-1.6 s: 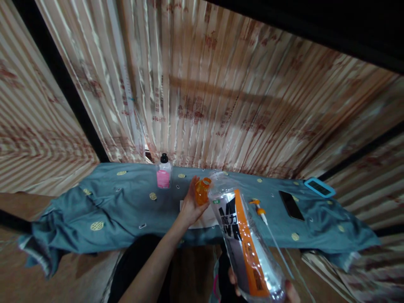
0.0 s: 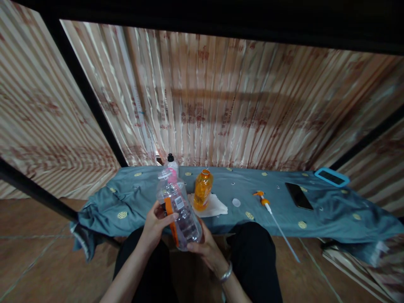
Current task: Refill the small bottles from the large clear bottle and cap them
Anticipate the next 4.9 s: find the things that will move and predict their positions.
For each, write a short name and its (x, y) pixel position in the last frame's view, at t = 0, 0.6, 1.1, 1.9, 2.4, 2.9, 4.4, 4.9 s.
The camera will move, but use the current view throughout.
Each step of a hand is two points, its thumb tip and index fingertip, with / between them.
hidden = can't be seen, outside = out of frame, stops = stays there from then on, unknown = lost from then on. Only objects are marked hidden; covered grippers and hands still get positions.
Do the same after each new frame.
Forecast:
large clear bottle with orange label: (179, 212) (168, 189) stops
orange soap bottle: (203, 190) (203, 190) (203, 190) (207, 185) (209, 184) (217, 185) (223, 181) (222, 185)
white tissue: (212, 206) (212, 206) (212, 206) (212, 206) (203, 208) (200, 189) (206, 189) (215, 182)
left hand: (178, 212)/(172, 202) (174, 192)/(160, 178) (176, 195)/(155, 180) (193, 206)/(188, 194) (192, 200)/(192, 201) (193, 187)/(192, 190) (217, 193)/(218, 179) (219, 185)/(211, 172)
right hand: (188, 249)/(190, 215) (206, 233)/(213, 215) (209, 210)/(219, 192) (199, 200)/(203, 187) (200, 196)/(203, 189) (206, 197)/(210, 189) stops

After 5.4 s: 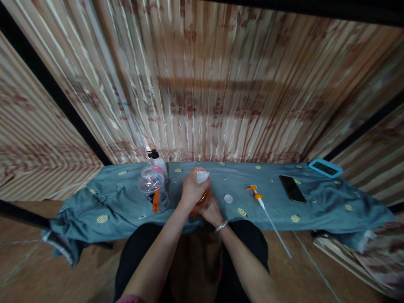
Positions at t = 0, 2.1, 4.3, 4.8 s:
orange soap bottle: (202, 195) (200, 186) (196, 190) (197, 189)
white tissue: (201, 177) hidden (202, 225) (218, 236)
right hand: (193, 196)/(197, 190) (192, 199)/(198, 190) (211, 217)/(205, 216) (233, 225)/(228, 223)

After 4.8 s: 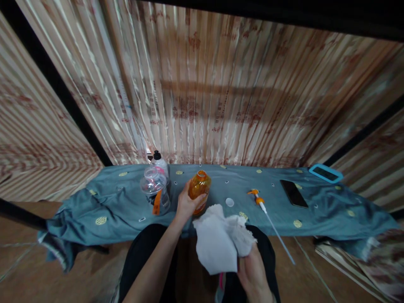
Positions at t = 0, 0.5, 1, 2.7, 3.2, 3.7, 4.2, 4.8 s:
orange soap bottle: (199, 191) (194, 194) (197, 188) (198, 187) (195, 188) (188, 188) stops
white tissue: (221, 239) (201, 176) (204, 174) hidden (216, 196) (208, 195) (206, 202) (206, 202)
orange pump cap with tube: (259, 200) (259, 200) (259, 200) (259, 200) (259, 200) (259, 200) (257, 196) (272, 208)
left hand: (204, 194)/(196, 179) (201, 196)/(198, 189) (202, 194)/(196, 180) (204, 194)/(193, 180) (199, 196)/(193, 181) (193, 194)/(187, 180) stops
right hand: (236, 228)/(231, 226) (196, 179)/(200, 178) (205, 171)/(202, 171) unknown

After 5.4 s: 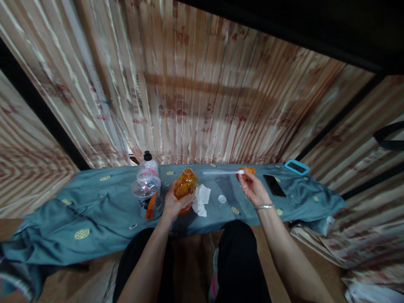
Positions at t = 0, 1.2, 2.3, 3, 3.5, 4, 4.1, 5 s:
orange pump cap with tube: (246, 171) (188, 161) (183, 171) (186, 169) (189, 169) (186, 170) stops
right hand: (244, 169)/(243, 170) (188, 166)/(190, 157) (182, 176)/(187, 175) (181, 175)/(185, 171) (181, 175)/(185, 169) (182, 175)/(186, 170) (181, 178)/(184, 170) (181, 179)/(184, 169)

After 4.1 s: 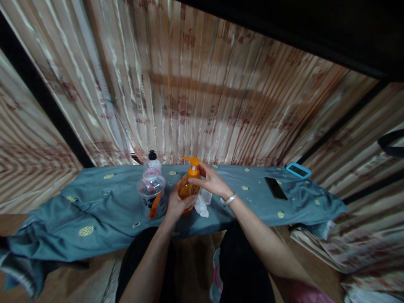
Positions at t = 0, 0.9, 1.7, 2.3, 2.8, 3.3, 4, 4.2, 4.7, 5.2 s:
orange soap bottle: (188, 190) (189, 190) (188, 191) (189, 190) (188, 190) (188, 189) (189, 185) (190, 182) (211, 172) (229, 168)
orange pump cap with tube: (193, 170) (194, 170) (193, 170) (194, 170) (193, 170) (193, 170) (194, 169) (197, 165) (223, 148) (237, 151)
right hand: (186, 177)/(189, 170) (186, 179)/(189, 169) (187, 174)/(190, 171) (186, 178)/(189, 171) (185, 175)/(190, 172) (185, 177)/(191, 170) (179, 190)/(191, 170) (182, 185)/(194, 168) (207, 163)/(218, 153) (229, 156)/(235, 154)

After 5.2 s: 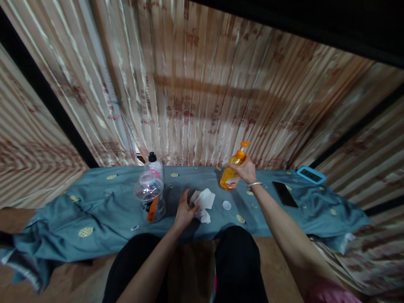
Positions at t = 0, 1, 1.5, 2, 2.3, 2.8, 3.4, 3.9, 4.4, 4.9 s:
white tissue: (203, 205) (203, 205) (197, 209) (201, 211) (198, 212) (207, 218) (198, 218) stops
pink-label bottle with black pump: (154, 166) (154, 166) (154, 166) (154, 166) (154, 166) (154, 166) (154, 166) (154, 168) (197, 187) (194, 200)
left hand: (197, 206)/(190, 190) (180, 219)/(177, 206) (191, 211)/(188, 201) (181, 202)/(180, 202) (183, 198)/(181, 198) (198, 215)/(201, 207) (190, 216)/(195, 203) (191, 211)/(192, 199) (189, 218)/(192, 221) (197, 211)/(190, 194)
right hand: (232, 159)/(239, 156) (213, 188)/(217, 180) (196, 195)/(198, 195) (207, 191)/(208, 196) (204, 192)/(205, 189) (203, 195)/(204, 188) (192, 194)/(193, 185) (148, 164)/(151, 159) (198, 178)/(203, 176) (192, 201)/(192, 188)

